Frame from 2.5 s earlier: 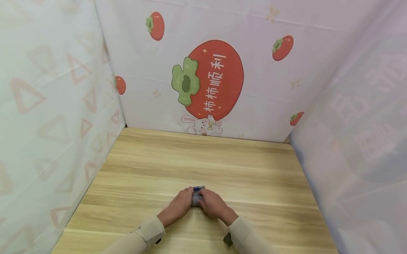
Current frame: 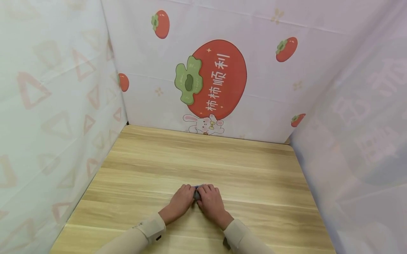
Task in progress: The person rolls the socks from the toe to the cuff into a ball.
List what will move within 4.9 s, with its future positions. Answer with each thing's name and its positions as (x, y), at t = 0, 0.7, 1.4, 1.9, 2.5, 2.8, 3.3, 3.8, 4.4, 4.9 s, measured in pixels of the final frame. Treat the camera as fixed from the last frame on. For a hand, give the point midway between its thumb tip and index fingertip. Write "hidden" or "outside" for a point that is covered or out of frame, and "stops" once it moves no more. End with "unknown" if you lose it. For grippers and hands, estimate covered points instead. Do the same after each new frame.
gray pair of socks: (196, 193) (195, 196) (194, 200) (197, 193) (204, 184) stops
left hand: (193, 196) (194, 199) (193, 201) (195, 197) (201, 184) (202, 183) (205, 180) (201, 177) (203, 184) (202, 182)
right hand: (197, 196) (196, 198) (196, 201) (198, 197) (203, 185) (204, 184) (206, 183) (206, 184) (205, 187) (208, 184)

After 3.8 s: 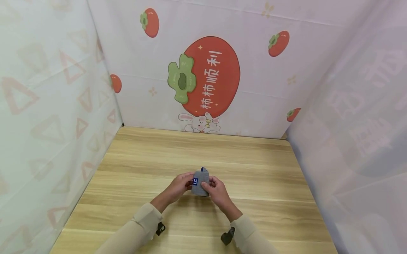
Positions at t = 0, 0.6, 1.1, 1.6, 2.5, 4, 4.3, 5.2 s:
gray pair of socks: (201, 182) (200, 185) (199, 182) (199, 180) (198, 184) (202, 189) stops
left hand: (197, 176) (199, 183) (198, 181) (197, 179) (198, 183) (202, 189) stops
right hand: (202, 183) (201, 186) (204, 183) (199, 179) (204, 182) (210, 176) (209, 174) (207, 182)

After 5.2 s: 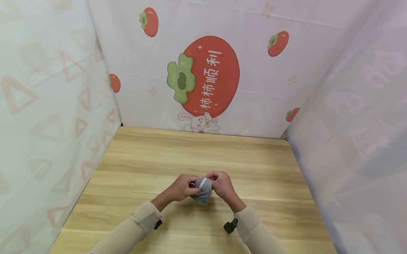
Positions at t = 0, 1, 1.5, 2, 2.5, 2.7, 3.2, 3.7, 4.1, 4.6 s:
gray pair of socks: (202, 190) (204, 194) (200, 181) (199, 180) (204, 181) (207, 181) (209, 185) (209, 188) (205, 187) (201, 183)
left hand: (202, 189) (206, 192) (201, 177) (199, 176) (206, 176) (209, 175) (211, 180) (210, 182) (206, 182) (202, 179)
right hand: (206, 182) (209, 190) (209, 188) (206, 194) (199, 194) (199, 193) (202, 187) (205, 187) (205, 185) (206, 178)

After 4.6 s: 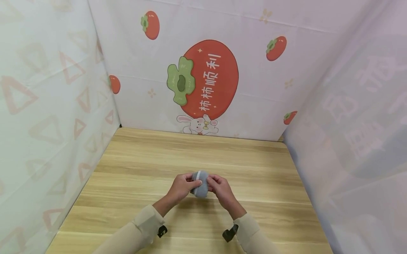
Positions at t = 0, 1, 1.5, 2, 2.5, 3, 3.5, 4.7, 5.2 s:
left hand: (201, 180) (198, 177) (200, 179) (199, 183) (198, 186) (195, 183) (192, 182) (193, 184) (196, 189)

